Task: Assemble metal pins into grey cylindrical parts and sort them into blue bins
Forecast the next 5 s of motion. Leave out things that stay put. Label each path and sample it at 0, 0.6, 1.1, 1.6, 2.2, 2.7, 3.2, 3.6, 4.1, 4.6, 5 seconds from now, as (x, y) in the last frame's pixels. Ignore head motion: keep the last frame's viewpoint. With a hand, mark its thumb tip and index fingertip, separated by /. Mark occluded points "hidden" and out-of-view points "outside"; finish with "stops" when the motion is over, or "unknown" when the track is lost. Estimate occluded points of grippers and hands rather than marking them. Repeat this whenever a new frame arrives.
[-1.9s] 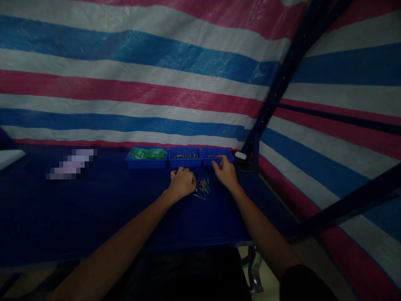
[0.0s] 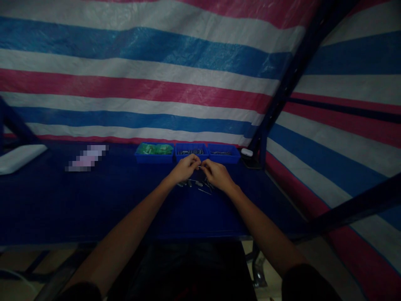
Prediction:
thin metal pin: (200, 166) (217, 146) hidden hidden hidden hidden hidden hidden hidden hidden hidden
thin metal pin: hidden hidden hidden (200, 167) (215, 152) hidden hidden hidden hidden hidden hidden
thin metal pin: (204, 191) (204, 191) (204, 191) (204, 191) (204, 191) (205, 173) (203, 163) (220, 151) hidden hidden hidden
thin metal pin: hidden hidden hidden hidden hidden hidden hidden hidden (198, 166) (211, 150) hidden
thin metal pin: hidden hidden hidden hidden hidden hidden hidden hidden hidden (200, 179) (197, 169)
left hand: (199, 162)/(200, 164) (196, 172)/(194, 173) (190, 173)/(192, 175) (198, 166)/(199, 164) (200, 176)/(202, 176) (199, 171)/(200, 174) (200, 165)/(199, 167) (205, 177)/(202, 175) (195, 163)/(194, 167) (199, 170)/(201, 166) (196, 168)/(196, 172)
right hand: (203, 168)/(201, 168) (220, 151)/(221, 151) (206, 164)/(205, 161) (202, 168)/(201, 169) (220, 153)/(224, 149) (205, 165)/(205, 161) (206, 162)/(209, 171) (224, 149)/(225, 151) (201, 169)/(200, 168) (216, 152)/(216, 154) (204, 168)/(204, 166)

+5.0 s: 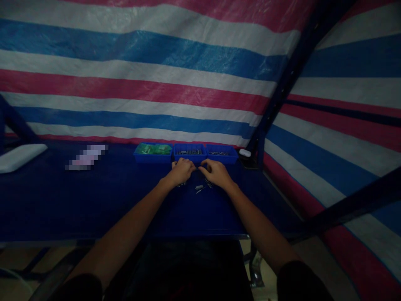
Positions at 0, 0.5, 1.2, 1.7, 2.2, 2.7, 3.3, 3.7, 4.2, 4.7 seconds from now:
thin metal pin: hidden hidden hidden hidden hidden (192, 166) (197, 163) (207, 153) hidden hidden
left hand: (194, 168)/(194, 172) (196, 163)/(195, 168) (198, 182)/(202, 177) (190, 175)/(198, 171) (195, 186)/(189, 182) (189, 167)/(189, 169) (193, 163)/(194, 165) (192, 164)/(190, 166) (194, 173)/(193, 173) (193, 173)/(193, 173)
right hand: (202, 168)/(202, 166) (201, 166)/(201, 168) (202, 165)/(203, 159) (200, 165)/(200, 164) (198, 166)/(196, 172) (195, 167)/(193, 170) (200, 164)/(198, 168) (208, 155)/(208, 158) (238, 151)/(241, 146) (234, 152)/(236, 148)

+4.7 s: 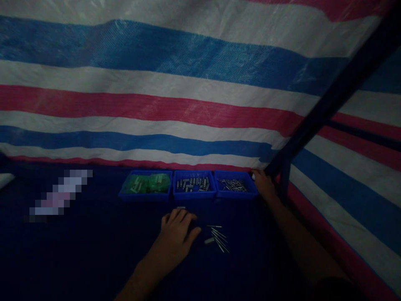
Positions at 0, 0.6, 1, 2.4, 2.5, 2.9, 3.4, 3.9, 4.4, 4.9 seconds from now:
left hand: (199, 228)/(198, 222) (167, 214)/(176, 213) (173, 210)/(181, 207) (172, 220)/(178, 215) (171, 221)/(177, 220) (173, 226)/(178, 221) (179, 231)/(185, 220) (174, 245)/(180, 238) (172, 250)/(177, 241) (180, 231)/(180, 239)
right hand: (249, 177)/(251, 171) (249, 177)/(251, 172) (258, 173)/(257, 171) (199, 200)/(202, 188) (201, 210)/(201, 199) (196, 230)/(193, 219) (195, 222)/(193, 219) (195, 220)/(195, 205) (189, 233)/(186, 221) (185, 239)/(181, 231)

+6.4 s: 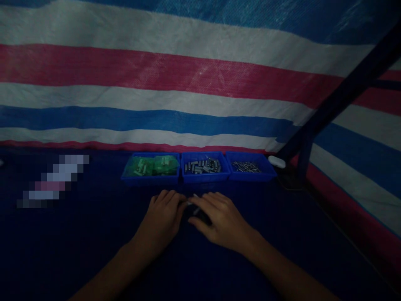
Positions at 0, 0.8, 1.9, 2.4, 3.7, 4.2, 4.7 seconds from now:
grey cylindrical part: (196, 212) (196, 212) (195, 203) (200, 194) hidden hidden hidden
grey cylindrical part: (203, 219) (203, 219) (203, 219) (203, 219) (200, 219) (199, 212) (199, 208)
left hand: (184, 204)/(186, 206) (190, 226)/(197, 225) (189, 203)/(189, 211) (190, 206)/(197, 199) (195, 218)/(199, 217) (193, 213)/(195, 216) (194, 209)/(197, 210)
right hand: (194, 215)/(191, 199) (208, 198)/(205, 185) (201, 209)/(198, 192) (210, 198)/(205, 197) (242, 247)/(235, 229) unknown

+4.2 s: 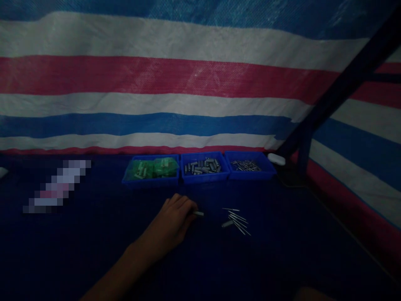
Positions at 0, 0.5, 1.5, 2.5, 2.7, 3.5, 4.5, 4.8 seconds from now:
grey cylindrical part: (199, 213) (199, 210) (209, 167) hidden hidden hidden hidden hidden
grey cylindrical part: (227, 223) (227, 223) (227, 223) (214, 217) (214, 221) (215, 197) (211, 200) (213, 200)
left hand: (193, 215)/(195, 217) (194, 211)/(197, 212) (199, 221)/(201, 222) (209, 206)/(207, 217) (210, 208)/(208, 216) (211, 199)/(212, 197) (207, 202)/(211, 202) (207, 199)/(209, 203)

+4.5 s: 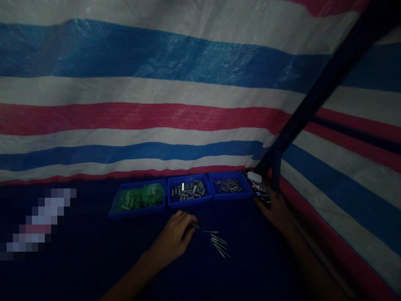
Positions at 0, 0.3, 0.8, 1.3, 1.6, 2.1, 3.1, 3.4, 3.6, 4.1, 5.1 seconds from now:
grey cylindrical part: (195, 226) (197, 226) (192, 233) (195, 229) (194, 228) hidden hidden hidden hidden hidden hidden
thin metal pin: (210, 232) (210, 232) (210, 232) (210, 232) (210, 232) (210, 232) (210, 232) (209, 240) (205, 235) (191, 235) (197, 233)
left hand: (192, 228)/(197, 226) (193, 224)/(194, 228) (191, 223)/(188, 238) (191, 225)/(192, 229) (190, 226)/(189, 237) (203, 247)/(211, 235) (202, 238)/(205, 230) (203, 238)/(204, 240) (196, 234)/(198, 237) (187, 224)/(186, 237) (191, 227)/(188, 237)
right hand: (257, 198)/(264, 187) (247, 207)/(252, 197) (199, 239)/(191, 235) (197, 236)/(194, 230) (200, 232)/(196, 230) (199, 194)/(200, 184) (257, 199)/(266, 189) (259, 199)/(268, 189) (235, 220)/(235, 209) (198, 237)/(195, 236) unknown

